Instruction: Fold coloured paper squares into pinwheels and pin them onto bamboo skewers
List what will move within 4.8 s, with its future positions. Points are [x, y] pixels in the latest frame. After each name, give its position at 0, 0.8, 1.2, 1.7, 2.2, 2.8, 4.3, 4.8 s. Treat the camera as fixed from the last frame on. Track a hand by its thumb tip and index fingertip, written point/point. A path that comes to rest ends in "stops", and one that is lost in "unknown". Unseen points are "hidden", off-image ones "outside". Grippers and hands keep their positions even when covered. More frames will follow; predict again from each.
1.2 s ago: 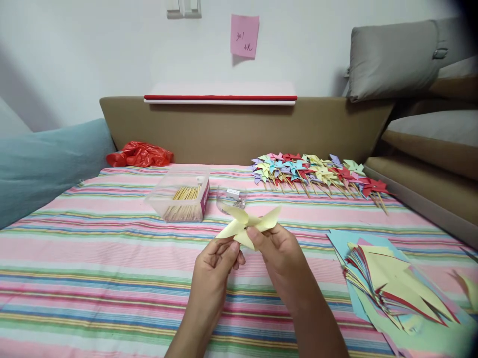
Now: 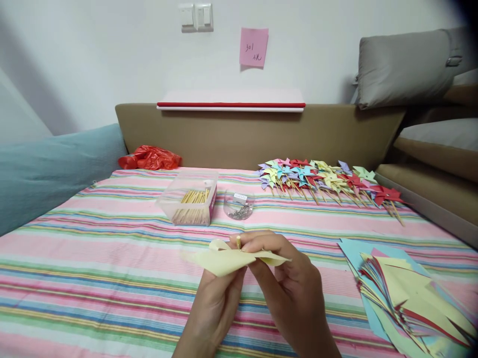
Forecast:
yellow paper pinwheel: [238, 259] [231, 262] [232, 262] [227, 284] [247, 241] [209, 203] [378, 156] hidden
bamboo skewer: [238, 243] [231, 248] [233, 250] [228, 270] [223, 250] [220, 235] [401, 175] hidden
left hand: [241, 256]/[239, 242] [236, 255]/[231, 245] [237, 254]/[231, 254] [222, 267]/[220, 267] [234, 251]/[238, 240] [225, 233]/[226, 231] unknown
right hand: [249, 256]/[243, 255] [243, 259]/[235, 258] [241, 259]/[236, 257] [234, 271]/[239, 268] [252, 239]/[253, 238] [230, 250]/[228, 256] [406, 180]/[400, 183] [350, 182]/[349, 184]

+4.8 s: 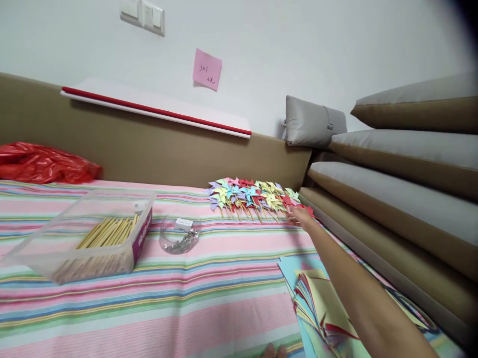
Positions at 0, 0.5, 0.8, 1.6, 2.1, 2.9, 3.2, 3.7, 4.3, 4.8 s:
yellow paper square with diagonal slits: [327, 301] [327, 301] [327, 301] [332, 293] [363, 269] [205, 324] [185, 303] [175, 310] [186, 311] [195, 317]
right hand: [286, 206]/[286, 208] [378, 353]/[360, 316] [369, 344]/[350, 306] [336, 311]/[326, 299] [381, 277]/[360, 260] [223, 306]/[210, 285] [223, 303]/[223, 273] [197, 345]/[207, 292] [202, 335]/[193, 345] [203, 335]/[204, 332]

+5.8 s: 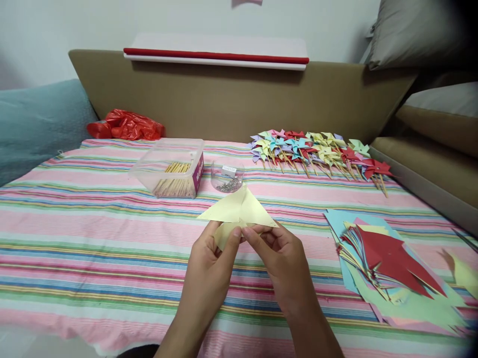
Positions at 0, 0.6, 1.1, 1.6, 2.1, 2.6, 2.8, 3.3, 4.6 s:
yellow paper square with diagonal slits: [240, 217] [236, 219] [250, 242] [271, 218] [263, 221] [262, 222] [261, 222] [256, 221] [235, 217]
left hand: [246, 224]/[245, 211] [239, 225]/[239, 217] [251, 243]/[253, 225] [253, 234]/[256, 226] [253, 226]/[267, 233] [260, 231]/[263, 221] [248, 224]/[255, 228] [256, 228]/[257, 230] [236, 220]/[235, 230]
right hand: [244, 227]/[246, 232] [268, 217]/[266, 215] [250, 238]/[243, 232] [272, 216]/[267, 207] [266, 219]/[262, 212] [266, 219]/[261, 213] [264, 219]/[257, 215] [259, 221]/[255, 213] [250, 229]/[245, 237]

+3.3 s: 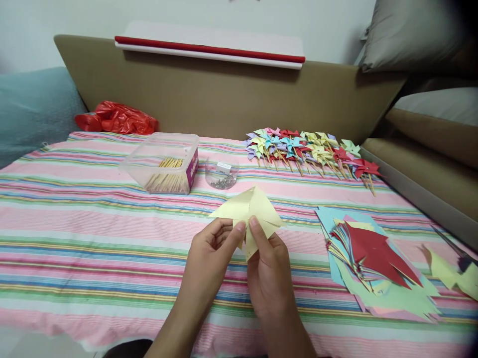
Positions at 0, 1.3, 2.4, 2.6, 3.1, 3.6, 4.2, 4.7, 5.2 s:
yellow paper square with diagonal slits: [248, 217] [227, 212] [235, 215] [236, 216] [236, 215] [227, 214] [239, 223] [243, 238] [241, 244]
left hand: [248, 223]/[249, 225] [228, 215]/[227, 225] [236, 219]/[235, 227] [237, 219]/[236, 225] [237, 220]/[231, 235] [227, 215]/[222, 229] [235, 229]/[227, 242] [239, 239]/[228, 254] [238, 247]/[219, 261]
right hand: [251, 216]/[248, 209] [242, 224]/[237, 232] [241, 225]/[244, 232] [240, 225]/[245, 231] [239, 224]/[244, 229] [231, 235]/[234, 229] [254, 226]/[247, 223] [241, 242]/[234, 234] [238, 247]/[233, 238]

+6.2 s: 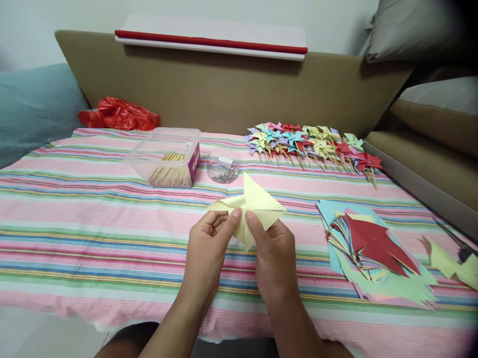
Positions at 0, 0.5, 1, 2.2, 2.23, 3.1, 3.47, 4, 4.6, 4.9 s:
yellow paper square with diagonal slits: [245, 209] [227, 203] [226, 203] [239, 210] [239, 210] [241, 210] [239, 209] [238, 209] [231, 207] [241, 215]
left hand: [243, 211]/[241, 215] [223, 202]/[223, 210] [224, 203]/[225, 211] [239, 210]/[236, 220] [239, 210]/[236, 220] [242, 212]/[240, 218] [237, 210]/[235, 217] [238, 210]/[236, 217] [229, 205]/[227, 216] [238, 214]/[226, 230]
right hand: [248, 211]/[248, 202] [253, 218]/[262, 203] [237, 225]/[231, 222] [245, 214]/[247, 219] [245, 214]/[247, 219] [244, 214]/[247, 218] [243, 216]/[245, 219] [243, 215]/[250, 218] [238, 224]/[247, 217] [256, 214]/[254, 208]

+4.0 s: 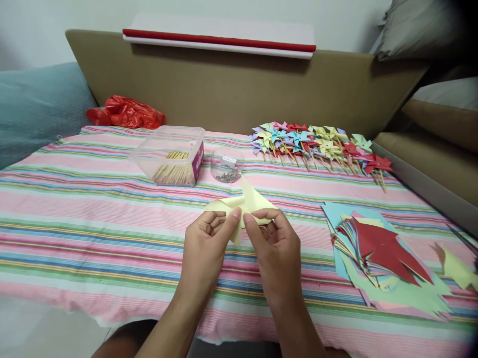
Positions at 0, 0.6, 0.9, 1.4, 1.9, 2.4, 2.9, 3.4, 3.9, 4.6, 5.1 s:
yellow paper square with diagonal slits: [242, 209] [234, 207] [244, 215] [247, 229] [256, 209] [255, 211] [249, 216] [250, 215] [262, 208] [238, 207] [222, 202]
left hand: [241, 209]/[239, 216] [233, 205]/[231, 215] [241, 214]/[229, 229] [248, 226]/[240, 237] [255, 217]/[251, 213] [238, 210]/[236, 194] [227, 218]/[238, 208] [230, 216]/[240, 207] [248, 215]/[248, 204] [235, 204]/[238, 211] [221, 200]/[224, 207]
right hand: [247, 215]/[254, 218] [241, 224]/[251, 217] [261, 214]/[258, 208] [249, 228]/[246, 221] [257, 210]/[254, 205] [256, 211]/[253, 204] [250, 215]/[245, 209] [249, 215]/[246, 211] [264, 209]/[261, 206] [259, 211]/[256, 208] [242, 223]/[235, 222]

